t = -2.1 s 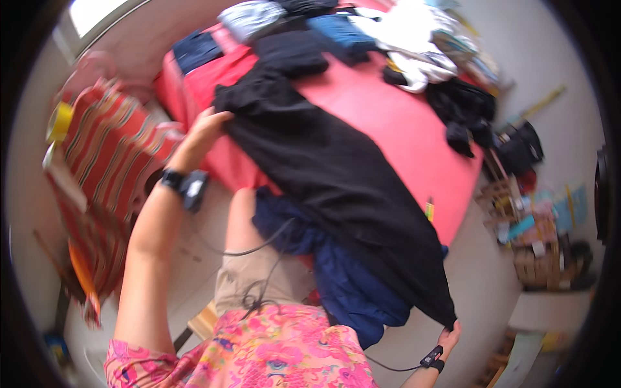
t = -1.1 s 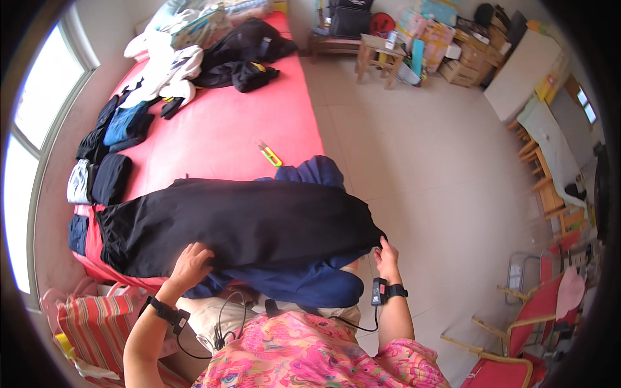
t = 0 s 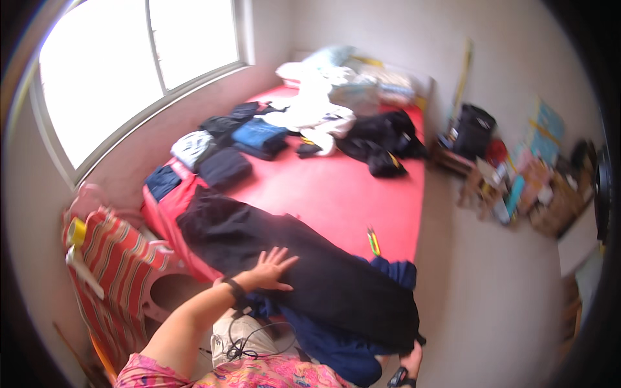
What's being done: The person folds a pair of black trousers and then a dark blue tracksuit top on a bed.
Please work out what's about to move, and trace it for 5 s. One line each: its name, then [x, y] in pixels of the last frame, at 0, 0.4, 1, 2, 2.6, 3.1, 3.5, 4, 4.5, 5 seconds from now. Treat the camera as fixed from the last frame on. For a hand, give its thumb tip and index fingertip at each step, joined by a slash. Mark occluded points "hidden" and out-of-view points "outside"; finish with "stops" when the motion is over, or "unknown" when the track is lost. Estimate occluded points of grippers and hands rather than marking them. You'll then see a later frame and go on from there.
black trousers: [296, 267] [280, 251] [260, 244] [274, 255] [269, 251] [265, 254] [269, 256] [277, 259] stops
left hand: [291, 290]/[296, 257] [294, 278]/[296, 256] [253, 242]/[273, 252] [279, 240]/[276, 240] [290, 244]/[286, 246] [278, 239]/[272, 240] [262, 270]/[257, 267] [257, 265]/[253, 266] [267, 267]/[256, 264] [261, 271]/[251, 261]
right hand: [417, 338]/[408, 334] [448, 328]/[450, 327] [284, 298]/[278, 284] [325, 278]/[329, 261] [325, 282]/[331, 263] [323, 282]/[329, 262] [334, 286]/[338, 272] [344, 333]/[355, 316] [353, 307]/[363, 308] [353, 311]/[365, 314]

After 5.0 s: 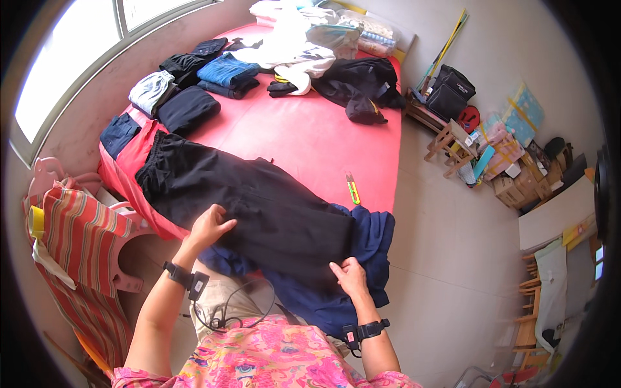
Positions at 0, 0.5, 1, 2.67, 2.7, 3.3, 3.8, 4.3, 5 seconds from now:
black trousers: [250, 206] [243, 207] [236, 202] [239, 200] [241, 199] [238, 210] [236, 204] stops
left hand: [233, 224]/[221, 213] [247, 196]/[238, 194] [248, 192]/[239, 188] [257, 221]/[257, 202] [255, 219]/[257, 203] [229, 179]/[236, 170] [230, 179]/[227, 167] [247, 185]/[242, 167] [240, 182]/[237, 162]
right hand: [332, 265]/[344, 267] [310, 235]/[314, 229] [309, 235]/[312, 229] [315, 230]/[326, 211] [314, 227]/[326, 209] [260, 172]/[268, 176] [263, 160]/[263, 167] [270, 162]/[276, 168] [260, 181]/[259, 172]

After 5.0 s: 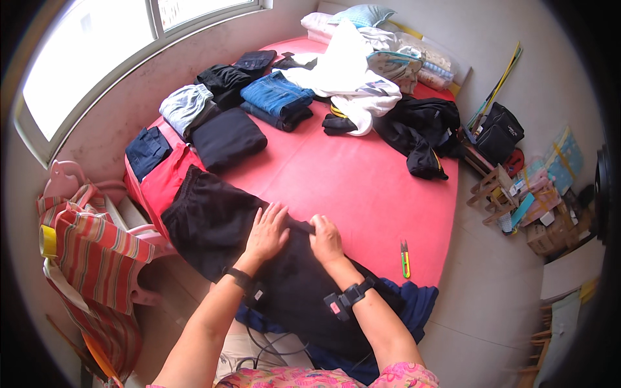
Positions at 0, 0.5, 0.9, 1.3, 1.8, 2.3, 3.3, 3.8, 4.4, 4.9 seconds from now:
black trousers: [281, 257] [280, 260] [278, 260] [277, 261] [277, 261] [275, 263] [277, 263] [259, 256] stops
yellow-green thread snips: [406, 260] [406, 260] [406, 260] [406, 260] [406, 260] [406, 260] [406, 260] [408, 247] [296, 226] hidden
left hand: [287, 231]/[286, 209] [290, 247]/[299, 238] [289, 244]/[294, 238] [290, 248]/[302, 237] [290, 244]/[301, 236] [292, 247]/[299, 241] [300, 267]/[309, 248] [296, 265]/[302, 244] [295, 266]/[299, 249] [298, 265]/[299, 249]
right hand: [311, 234]/[312, 225] [304, 260]/[300, 250] [311, 270]/[323, 260] [309, 272]/[316, 263] [309, 267]/[316, 255] [306, 272]/[308, 265] [312, 251]/[320, 244] [396, 246]/[405, 238] [297, 225]/[302, 219] [289, 216]/[298, 223]

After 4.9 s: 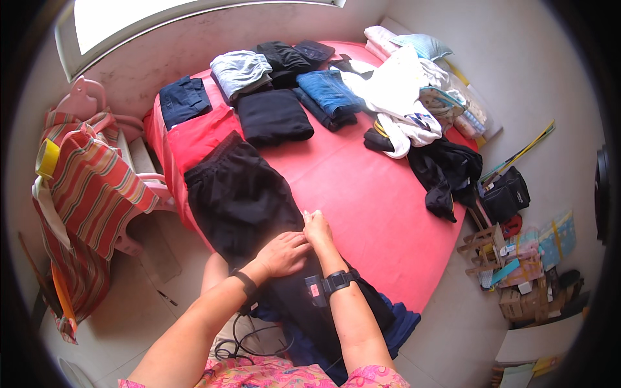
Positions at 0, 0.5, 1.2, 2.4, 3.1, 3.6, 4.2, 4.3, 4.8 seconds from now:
yellow-green thread snips: hidden hidden [321, 203] hidden [304, 206] [380, 236] [423, 326] [403, 331] [377, 333]
right hand: [307, 210]/[312, 219] [304, 210]/[310, 217] [310, 208]/[318, 206] [304, 210]/[308, 220] [300, 210]/[304, 203] [368, 234]/[369, 237] [411, 326]/[420, 324] [392, 321]/[401, 320] [356, 326]/[363, 325]

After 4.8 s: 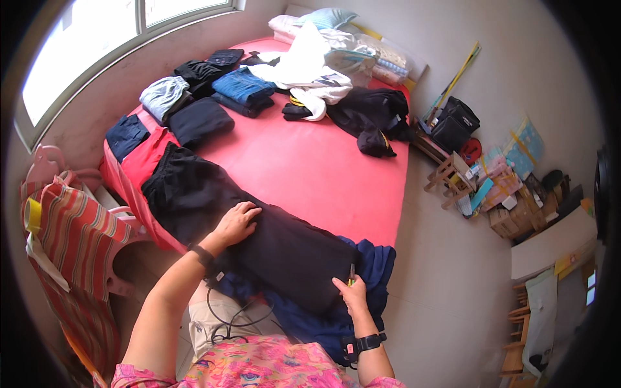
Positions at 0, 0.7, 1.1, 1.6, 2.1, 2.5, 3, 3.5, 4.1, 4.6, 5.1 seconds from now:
black trousers: [247, 228] [231, 218] [230, 219] [229, 217] [229, 217] [230, 216] [236, 213] [231, 211] [221, 203] [224, 201] [276, 219]
yellow-green thread snips: [351, 276] [264, 223] [265, 223] [270, 231] [258, 225] [276, 221] [310, 246] [279, 217] [227, 197] [259, 227] [329, 226]
left hand: [254, 225]/[260, 210] [254, 222]/[261, 210] [249, 218]/[256, 210] [251, 215]/[253, 211] [242, 242]/[246, 231] [242, 268]/[251, 247] [260, 239]/[268, 219] [254, 233]/[259, 214] [198, 207]/[205, 207] [208, 202]/[204, 197] [265, 226]/[261, 217]
right hand: [334, 280]/[342, 278] [253, 228]/[264, 226] [253, 226]/[255, 228] [271, 232]/[266, 215] [259, 232]/[258, 209] [269, 225]/[269, 205] [297, 249]/[306, 249] [260, 218]/[266, 220] [213, 203]/[218, 204] [239, 215]/[249, 221] [307, 225]/[304, 223]

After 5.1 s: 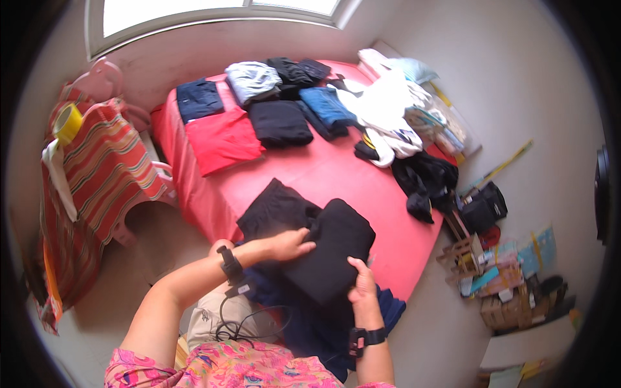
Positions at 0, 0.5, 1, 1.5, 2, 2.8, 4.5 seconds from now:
black trousers: [310, 241] [339, 283] [337, 281] [340, 284] [334, 284] [336, 284] [312, 259]
yellow-green thread snips: [368, 266] [349, 298] [330, 325] [335, 340] [369, 299] [368, 323] [345, 285]
left hand: [313, 246]/[309, 236] [326, 278]/[329, 272] [351, 271]/[342, 260] [364, 276]/[362, 268] [361, 295]/[373, 273] [315, 277]/[327, 252] [304, 244]/[304, 243]
right hand: [350, 258]/[345, 256] [355, 315]/[369, 308] [331, 325]/[340, 312] [331, 340]/[341, 326] [369, 295]/[384, 284] [359, 317]/[370, 319] [328, 276]/[336, 271]

